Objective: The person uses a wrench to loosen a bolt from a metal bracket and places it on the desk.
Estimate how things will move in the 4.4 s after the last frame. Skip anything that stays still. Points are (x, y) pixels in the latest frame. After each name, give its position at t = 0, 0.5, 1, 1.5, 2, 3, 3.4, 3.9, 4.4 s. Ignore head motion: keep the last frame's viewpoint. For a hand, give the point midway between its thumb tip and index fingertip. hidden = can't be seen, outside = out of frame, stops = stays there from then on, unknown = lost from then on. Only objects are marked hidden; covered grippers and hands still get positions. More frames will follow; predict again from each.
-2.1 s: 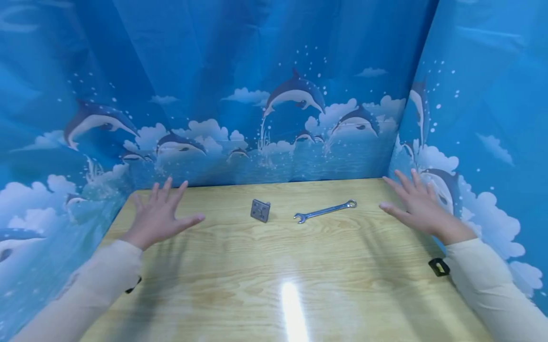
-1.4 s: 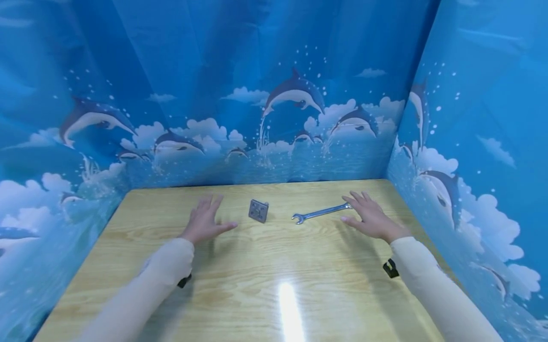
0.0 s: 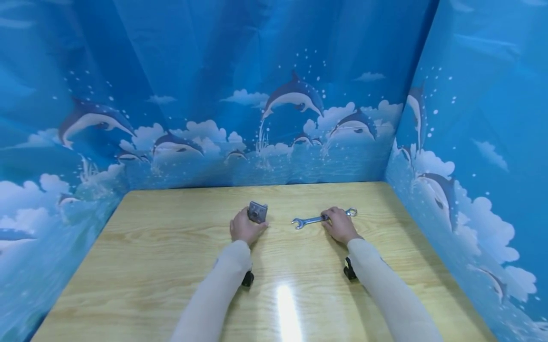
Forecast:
silver combination wrench: (324, 219) (326, 225) (326, 229) (329, 228) (331, 231) (316, 235) (314, 237) (314, 240) (303, 247)
left hand: (256, 215) (257, 217) (256, 214) (250, 211) (244, 211) (260, 217) (256, 212) (261, 218) (262, 220)
right hand: (321, 220) (322, 226) (322, 229) (323, 227) (320, 229) (305, 231) (302, 234) (303, 237) (297, 247)

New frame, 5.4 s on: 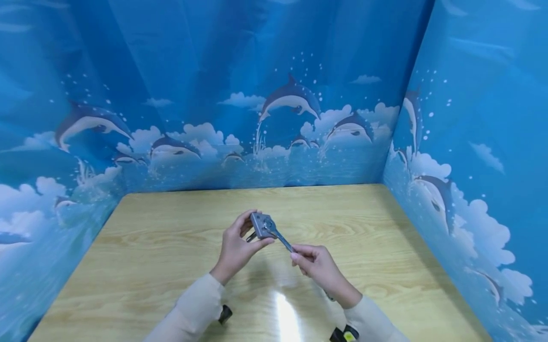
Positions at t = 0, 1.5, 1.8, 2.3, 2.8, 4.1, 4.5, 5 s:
silver combination wrench: (295, 255) (314, 240) (307, 245) (296, 253) (295, 256) (293, 259) stops
right hand: (288, 252) (304, 240) (299, 243) (288, 252) (286, 256) stops

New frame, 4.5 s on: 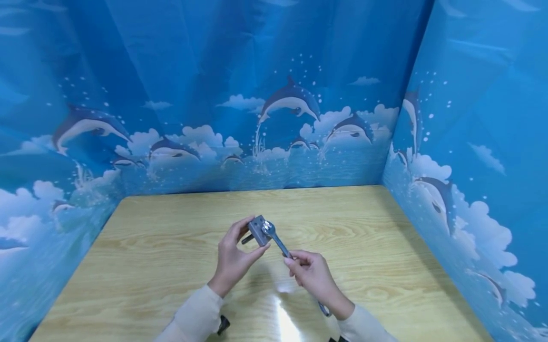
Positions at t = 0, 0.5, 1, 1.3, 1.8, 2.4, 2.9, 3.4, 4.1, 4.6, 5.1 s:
square metal bracket with bolt: (259, 231) (262, 230) (265, 234) (267, 244) (271, 257) (270, 254) (262, 233) (259, 234) (260, 234) (257, 236) (261, 246)
silver combination wrench: (292, 261) (292, 263) (300, 255) (302, 248) (304, 240) (309, 240) (310, 247) (294, 262) (293, 264) (294, 251) (297, 241)
left hand: (259, 232) (262, 232) (262, 234) (263, 240) (269, 250) (267, 248) (261, 234) (260, 235) (260, 234) (254, 234) (257, 239)
right hand: (282, 259) (283, 260) (290, 254) (292, 248) (294, 246) (300, 244) (300, 244) (283, 260) (281, 262) (285, 253) (287, 244)

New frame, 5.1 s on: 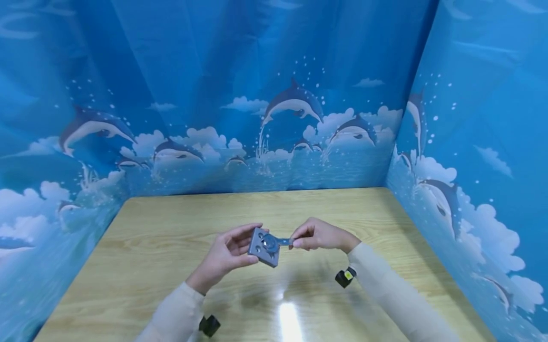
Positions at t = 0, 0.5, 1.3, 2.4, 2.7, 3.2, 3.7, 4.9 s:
square metal bracket with bolt: (265, 247) (270, 255) (267, 241) (263, 241) (263, 240) (264, 238) (267, 244) (282, 263)
silver combination wrench: (301, 242) (303, 237) (312, 252) (294, 277) (292, 278) (292, 275) (300, 263) (310, 240)
left hand: (260, 240) (267, 248) (263, 241) (263, 242) (263, 240) (263, 239) (263, 243) (279, 257)
right hand: (290, 246) (297, 245) (301, 251) (282, 271) (280, 270) (281, 268) (290, 263) (303, 247)

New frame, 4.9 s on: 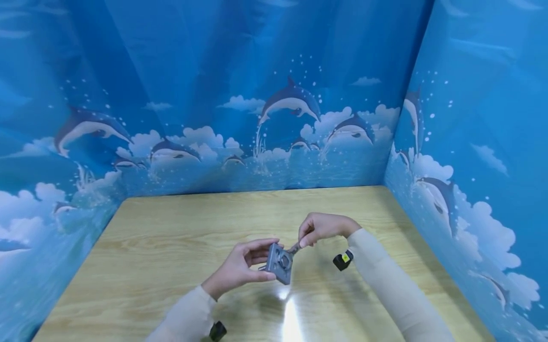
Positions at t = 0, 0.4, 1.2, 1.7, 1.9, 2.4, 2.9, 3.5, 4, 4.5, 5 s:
square metal bracket with bolt: (279, 263) (277, 263) (266, 240) (263, 239) (263, 239) (262, 240) (268, 246) (277, 260) (279, 266) (272, 249) (267, 242)
silver combination wrench: (307, 239) (308, 238) (309, 252) (298, 271) (296, 272) (294, 272) (301, 255) (307, 239) (305, 234) (319, 235) (311, 256)
left hand: (276, 257) (275, 256) (262, 239) (261, 238) (261, 238) (261, 239) (264, 244) (272, 255) (276, 260) (268, 247) (263, 241)
right hand: (300, 247) (301, 245) (301, 250) (288, 268) (285, 269) (283, 268) (293, 258) (298, 247) (299, 245) (311, 241) (301, 254)

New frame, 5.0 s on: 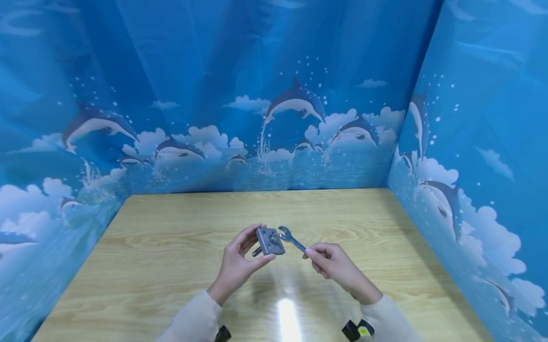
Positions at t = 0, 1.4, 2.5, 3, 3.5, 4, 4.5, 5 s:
square metal bracket with bolt: (271, 241) (269, 247) (286, 275) (281, 269) (273, 255) (271, 252) stops
silver combination wrench: (314, 256) (306, 257) (309, 235) (317, 234) (330, 244) (337, 258) (337, 265) (335, 265)
left hand: (267, 241) (265, 245) (284, 267) (279, 264) (269, 251) (267, 248) stops
right hand: (304, 254) (296, 257) (302, 250) (309, 245) (320, 247) (328, 253) (329, 258) (331, 258)

